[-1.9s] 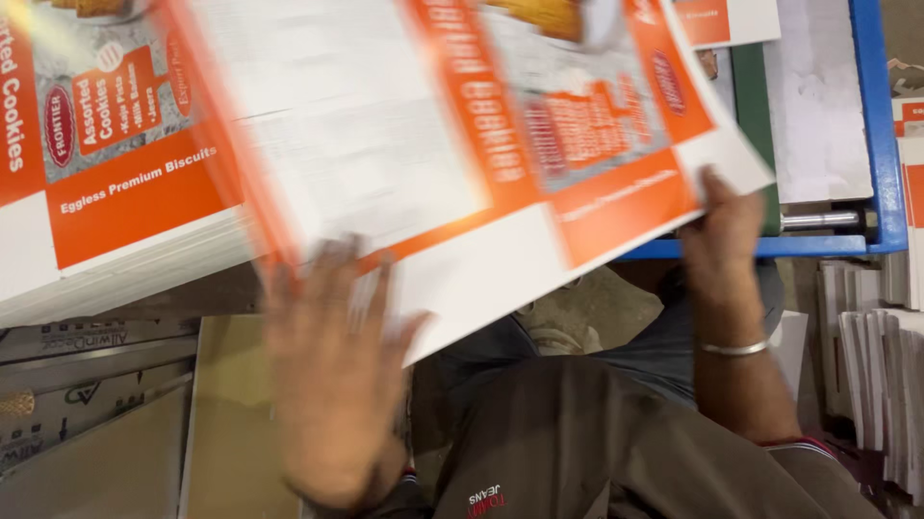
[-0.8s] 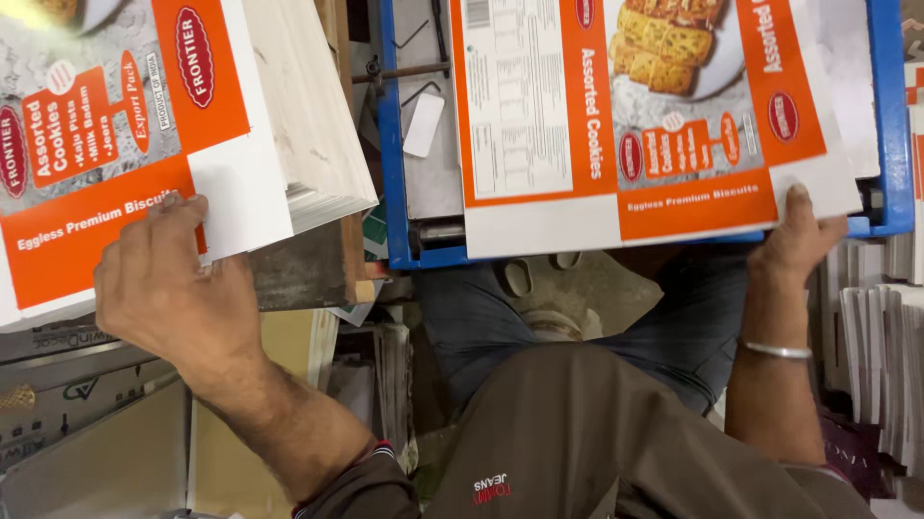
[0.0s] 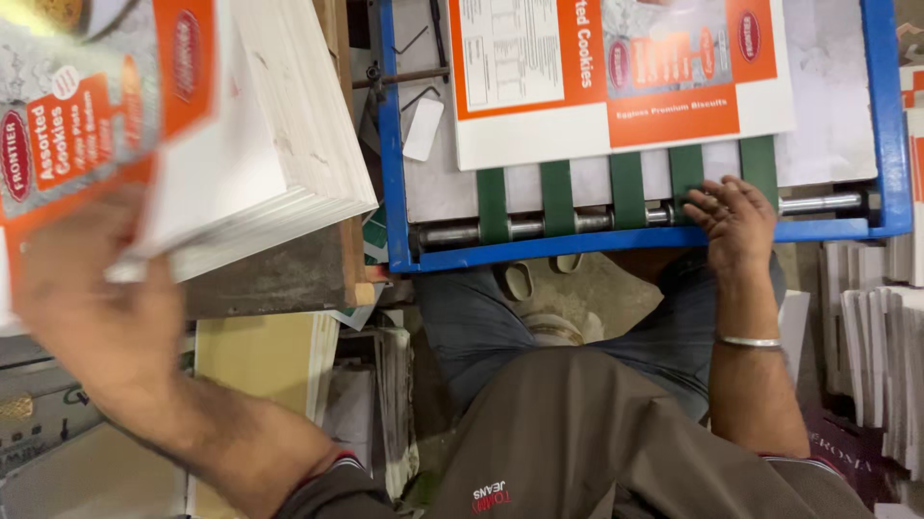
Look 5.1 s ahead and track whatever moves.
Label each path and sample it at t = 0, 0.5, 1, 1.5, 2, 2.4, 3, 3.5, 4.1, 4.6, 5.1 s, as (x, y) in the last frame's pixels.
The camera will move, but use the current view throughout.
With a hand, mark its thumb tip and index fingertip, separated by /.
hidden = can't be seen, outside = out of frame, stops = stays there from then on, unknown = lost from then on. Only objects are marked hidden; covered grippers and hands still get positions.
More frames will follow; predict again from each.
orange and white printed cookie box sheet: (79, 101) (50, 128) (307, 187) (625, 96) (611, 111) (612, 68) (627, 38) (627, 38) (627, 38) hidden hidden
orange and white printed cookie box sheet: hidden (203, 124) (203, 124) (84, 150) (90, 136) (82, 136) (92, 117) (58, 72) (314, 172) (646, 89) (625, 72)
orange and white printed cookie box sheet: hidden hidden hidden hidden hidden hidden hidden (165, 104) (165, 104) (68, 125) (87, 112)
left hand: (173, 244)/(136, 209) (112, 230)/(102, 185) (447, 297)/(406, 228) (230, 228)/(183, 193) (217, 225)/(193, 206) (217, 226)/(188, 203) (215, 228)/(177, 207) (78, 207)/(61, 185) (530, 363)/(510, 286) (221, 207)/(175, 172) (202, 221)/(189, 201)
right hand: (730, 182)/(726, 176) (645, 172)/(625, 148) (649, 150)/(650, 114) (802, 184)/(833, 150) (792, 214)/(815, 187) (783, 142)/(795, 140) (703, 189)/(692, 183) (659, 195)/(646, 184) (669, 153)/(668, 115) (807, 204)/(837, 176) (788, 166)/(810, 138)

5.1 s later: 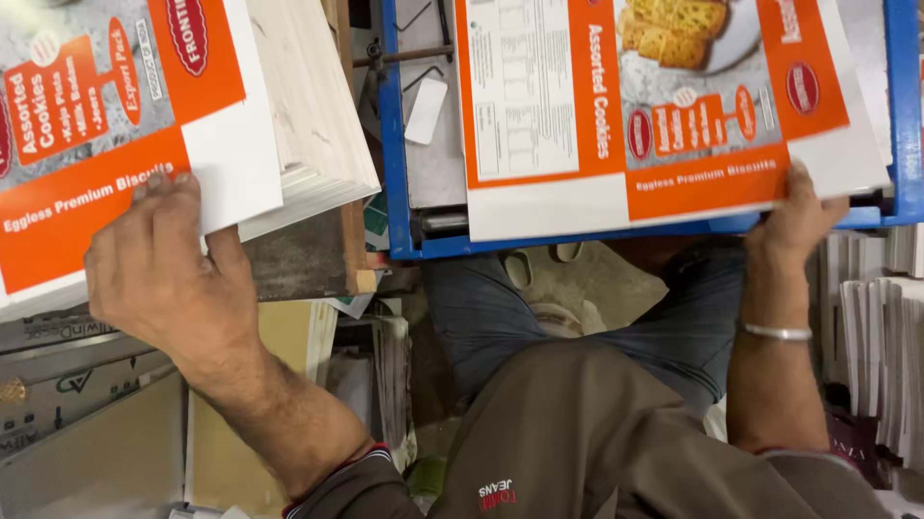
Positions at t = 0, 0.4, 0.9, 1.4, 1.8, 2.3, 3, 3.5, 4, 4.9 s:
orange and white printed cookie box sheet: (642, 69) (631, 41) (668, 23) (668, 23) hidden hidden hidden hidden hidden hidden
orange and white printed cookie box sheet: (79, 108) (85, 108) (92, 81) (269, 138) (578, 74) (658, 98) (644, 52) (627, 24) (627, 24) hidden
orange and white printed cookie box sheet: hidden hidden hidden hidden (44, 144) (79, 124) (95, 118) (52, 126) (142, 220) (642, 85)
orange and white printed cookie box sheet: hidden hidden hidden hidden hidden hidden hidden (218, 125) (176, 120) (93, 111)
left hand: (203, 223)/(189, 202) (211, 226)/(192, 213) (178, 227)/(140, 197) (548, 268)/(535, 218) (344, 247)/(268, 184) (234, 186)/(214, 176) (223, 191)/(212, 178) (169, 214)/(143, 189) (593, 277)/(562, 196) (234, 195)/(207, 161)
right hand: (794, 163)/(818, 135) (765, 118)/(757, 113) (712, 174)/(701, 168) (583, 209)/(563, 160) (772, 125)/(796, 92) (830, 218)/(860, 178) (799, 140)/(813, 122) (746, 171)/(737, 166) (600, 196)/(576, 145) (829, 207)/(857, 174)

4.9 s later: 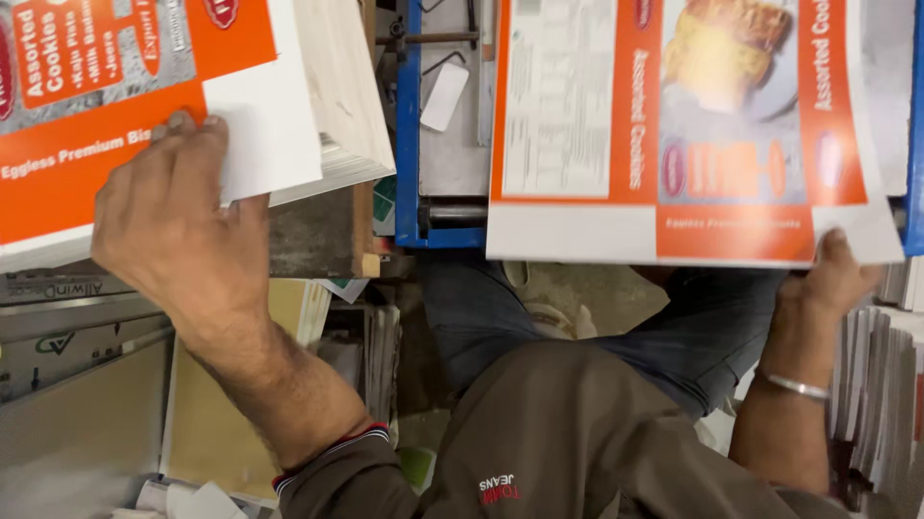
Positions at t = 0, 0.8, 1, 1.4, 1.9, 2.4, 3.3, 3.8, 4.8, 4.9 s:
orange and white printed cookie box sheet: (676, 94) (724, 56) (725, 30) outside outside outside hidden hidden hidden hidden
orange and white printed cookie box sheet: (94, 72) (102, 26) (102, 25) (86, 24) (54, 43) (396, 76) (665, 134) (667, 64) (730, 4) (730, 4)
orange and white printed cookie box sheet: hidden hidden hidden hidden hidden outside (104, 34) (85, 14) (290, 22) (320, 38)
left hand: (240, 173)/(213, 136) (231, 162)/(216, 128) (238, 149)/(212, 118) (231, 183)/(185, 123) (184, 159)/(178, 90) (502, 359)/(473, 281) (219, 163)/(223, 134) (233, 158)/(217, 134) (559, 242)/(559, 179) (600, 281)/(590, 202)
right hand: (834, 230)/(865, 200) (827, 175)/(852, 152) (794, 159)/(799, 148) (755, 186)/(743, 182) (670, 164)/(643, 137) (703, 129)/(709, 91) (818, 262)/(847, 234) (817, 161)/(843, 145) (602, 215)/(569, 164) (605, 188)/(582, 149)

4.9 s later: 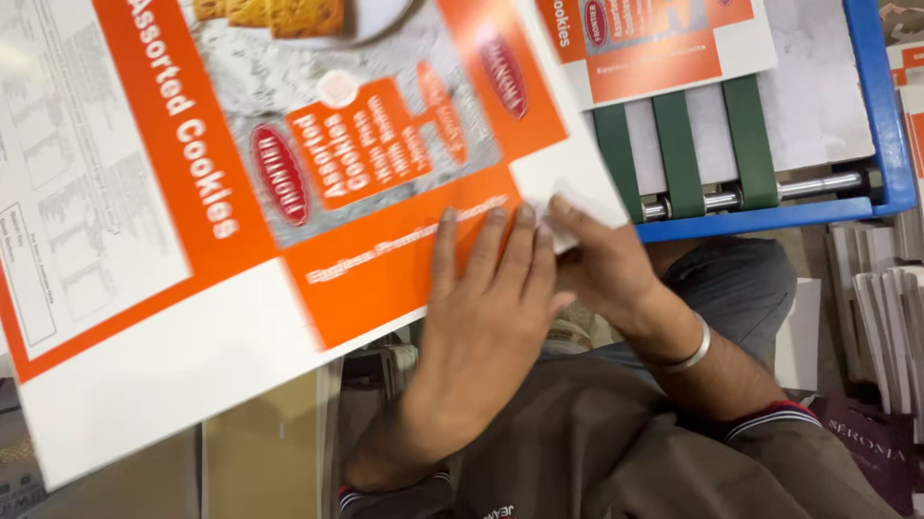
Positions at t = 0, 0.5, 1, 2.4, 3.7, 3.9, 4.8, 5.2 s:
orange and white printed cookie box sheet: (245, 144) (549, 64) (607, 125) (417, 23) (417, 23) (417, 23) hidden hidden
orange and white printed cookie box sheet: hidden (56, 162) (95, 151) (88, 137) (635, 51) (655, 96) (623, 61) (604, 19)
orange and white printed cookie box sheet: hidden hidden hidden hidden (56, 145) (65, 141) (25, 120) (5, 139)
left hand: (566, 298)/(541, 227) (244, 265)/(190, 216) (218, 258)/(214, 219) (191, 256)/(165, 220) (245, 240)/(213, 189) (230, 230)/(218, 202) (235, 237)/(225, 214) (241, 266)/(209, 222)
right hand: (565, 207)/(542, 174) (758, 136)/(782, 100) (821, 235)/(840, 202) (742, 187)/(732, 181) (799, 157)/(830, 121) (818, 205)/(846, 173) (783, 130)/(800, 116) (709, 177)/(699, 171)

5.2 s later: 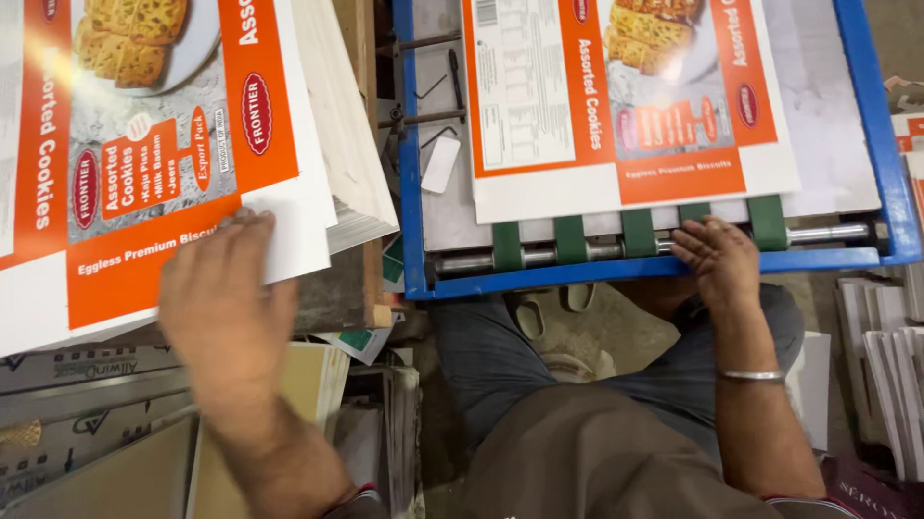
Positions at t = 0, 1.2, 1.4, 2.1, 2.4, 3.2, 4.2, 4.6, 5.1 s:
orange and white printed cookie box sheet: (101, 144) (635, 81) (655, 121) (639, 164) (632, 118) (618, 58) (618, 58) hidden hidden
orange and white printed cookie box sheet: hidden (105, 133) (120, 134) (124, 125) (117, 125) (126, 110) (638, 93) (629, 157) (636, 116)
orange and white printed cookie box sheet: hidden hidden hidden hidden hidden hidden (108, 132) (134, 125) (119, 119)
left hand: (280, 271)/(258, 229) (288, 227)/(272, 192) (279, 224)/(275, 201) (276, 239)/(261, 204) (280, 248)/(264, 210) (257, 223)/(262, 208) (266, 221)/(262, 193) (287, 246)/(257, 200) (268, 244)/(256, 204)
right hand: (714, 222)/(705, 216) (781, 188)/(815, 177) (798, 226)/(826, 200) (789, 254)/(816, 230) (771, 195)/(787, 179) (665, 212)/(648, 196) (795, 189)/(822, 162) (795, 281)/(823, 251) (791, 218)/(813, 200)

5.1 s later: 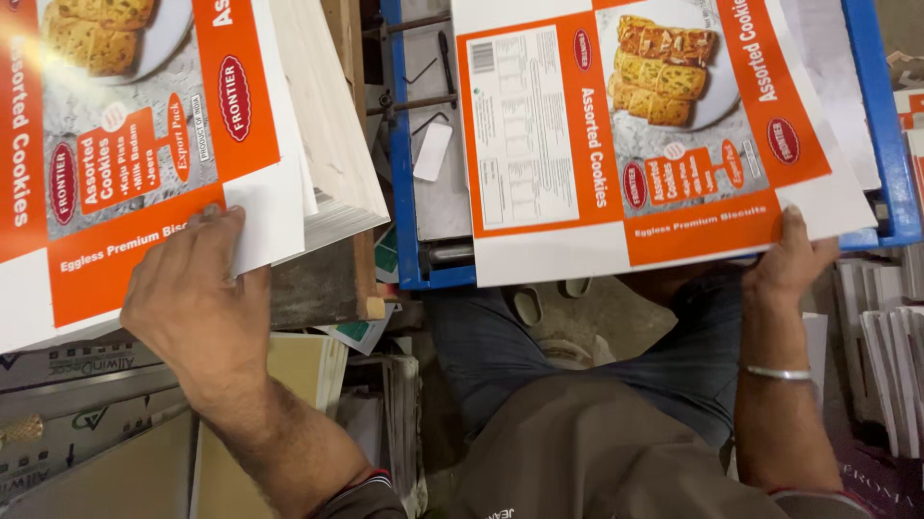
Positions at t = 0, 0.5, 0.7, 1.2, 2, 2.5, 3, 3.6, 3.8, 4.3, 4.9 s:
orange and white printed cookie box sheet: (635, 123) (616, 58) (616, 58) (616, 58) (616, 58) hidden hidden hidden hidden hidden hidden
orange and white printed cookie box sheet: (79, 130) (57, 140) (43, 130) (282, 132) (630, 102) (626, 167) (625, 106) (609, 53) stops
orange and white printed cookie box sheet: hidden hidden (192, 143) (192, 143) (53, 144) (86, 142) (75, 140) (56, 139) (134, 141) (442, 101) (648, 110)
orange and white printed cookie box sheet: hidden hidden hidden hidden hidden hidden hidden (216, 135) (216, 135) (216, 135) (34, 141)
left hand: (249, 258)/(233, 218) (249, 273)/(224, 223) (108, 212)/(109, 209) (558, 296)/(536, 219) (263, 226)/(243, 200) (253, 216)/(226, 213) (257, 216)/(234, 208) (170, 232)/(151, 201) (352, 235)/(339, 173) (393, 248)/(322, 179) (249, 176)/(206, 143)
right hand: (790, 209)/(813, 189) (732, 206)/(721, 200) (720, 208)/(709, 198) (591, 195)/(576, 152) (801, 204)/(827, 171) (803, 283)/(822, 252) (785, 185)/(804, 165) (713, 199)/(701, 193) (631, 213)/(598, 183) (699, 139)/(708, 103) (804, 214)/(830, 185)

